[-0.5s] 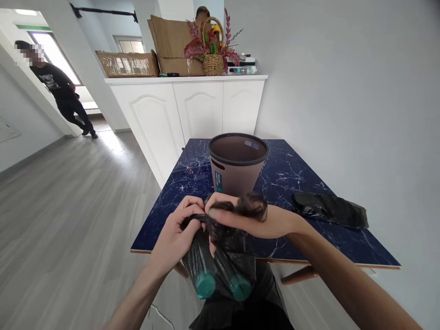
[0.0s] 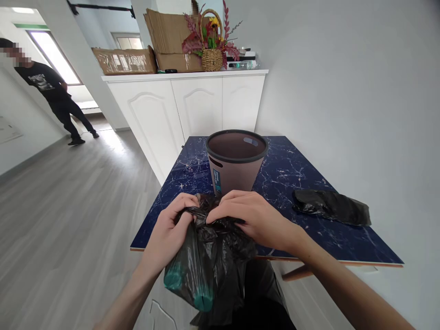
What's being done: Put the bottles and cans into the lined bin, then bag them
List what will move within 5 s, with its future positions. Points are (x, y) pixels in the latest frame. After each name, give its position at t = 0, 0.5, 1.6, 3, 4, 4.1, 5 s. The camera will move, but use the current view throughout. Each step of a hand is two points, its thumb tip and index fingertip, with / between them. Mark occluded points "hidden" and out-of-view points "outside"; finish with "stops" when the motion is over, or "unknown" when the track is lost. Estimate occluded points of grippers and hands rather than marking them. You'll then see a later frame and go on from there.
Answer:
black trash bag with cans and bottles: (208, 254) (203, 259) (203, 252) (211, 255) (314, 160) (312, 161) (306, 162)
left hand: (194, 210)/(195, 222) (194, 214)/(198, 222) (195, 192)/(204, 199) (159, 217)/(171, 217) (198, 192)/(198, 196) (198, 191)/(199, 196) (204, 197)/(204, 201)
right hand: (225, 218)/(208, 228) (227, 211)/(209, 214) (226, 220)/(205, 213) (229, 245)/(237, 260) (321, 155)/(328, 158) (314, 156)/(318, 161) (296, 209)/(304, 199)

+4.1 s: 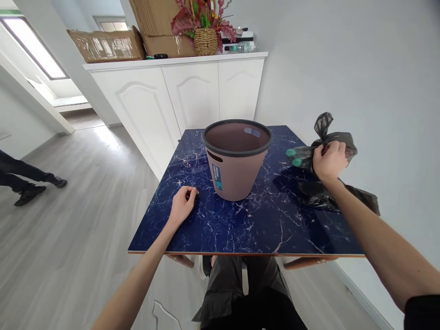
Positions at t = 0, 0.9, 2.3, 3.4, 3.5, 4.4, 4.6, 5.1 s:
empty black bin liner: (333, 197) (333, 197) (293, 202) (245, 211) (244, 215) (238, 217) (242, 214) (244, 206)
left hand: (196, 189)/(197, 194) (203, 195)/(203, 198) (206, 198)/(206, 199) (226, 212)/(223, 221) (224, 212)/(217, 223) (220, 214)/(217, 217) (234, 234)/(230, 217) (214, 206)/(214, 218)
right hand: (319, 146)/(325, 151) (301, 203)/(308, 192) (291, 209)/(287, 213) (248, 231)/(254, 207) (246, 232)/(252, 208) (251, 221)/(254, 226) (262, 216)/(258, 221) (275, 215)/(268, 213)

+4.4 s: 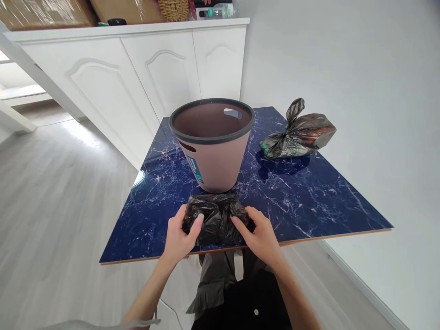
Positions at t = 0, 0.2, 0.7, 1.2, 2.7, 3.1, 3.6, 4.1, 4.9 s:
empty black bin liner: (217, 219) (222, 215) (224, 204) (214, 220) (192, 243) (218, 249) (169, 247) (147, 260) (182, 147)
left hand: (200, 215)/(197, 217) (215, 237)/(211, 216) (193, 206)/(194, 219) (146, 198)/(147, 206) (137, 194)/(121, 201) (157, 245)/(170, 222) unknown
right hand: (235, 217)/(239, 222) (247, 211)/(243, 216) (260, 210)/(253, 206) (281, 220)/(279, 234) (246, 260)/(238, 244) (285, 242)/(290, 231) (278, 223)/(283, 212) (235, 233)/(239, 207) unknown

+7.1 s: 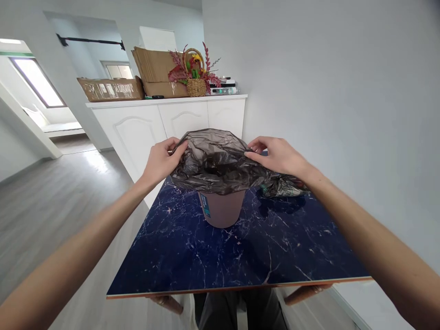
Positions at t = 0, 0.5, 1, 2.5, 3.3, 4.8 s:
empty black bin liner: (217, 162) (223, 168) (226, 171) (238, 199) (351, 201) (347, 203)
mauve plastic waste bin: (221, 197) (221, 197) (221, 197) (238, 211) (331, 216) (329, 219)
left hand: (189, 143)/(183, 155) (198, 152)/(192, 161) (187, 161)/(187, 164) (185, 221)/(184, 218) (186, 223)/(187, 220) (197, 220)/(194, 207)
right hand: (247, 153)/(247, 151) (245, 144)/(245, 148) (257, 159)/(255, 157) (242, 214)/(243, 208) (371, 211)/(360, 199) (239, 204)/(240, 207)

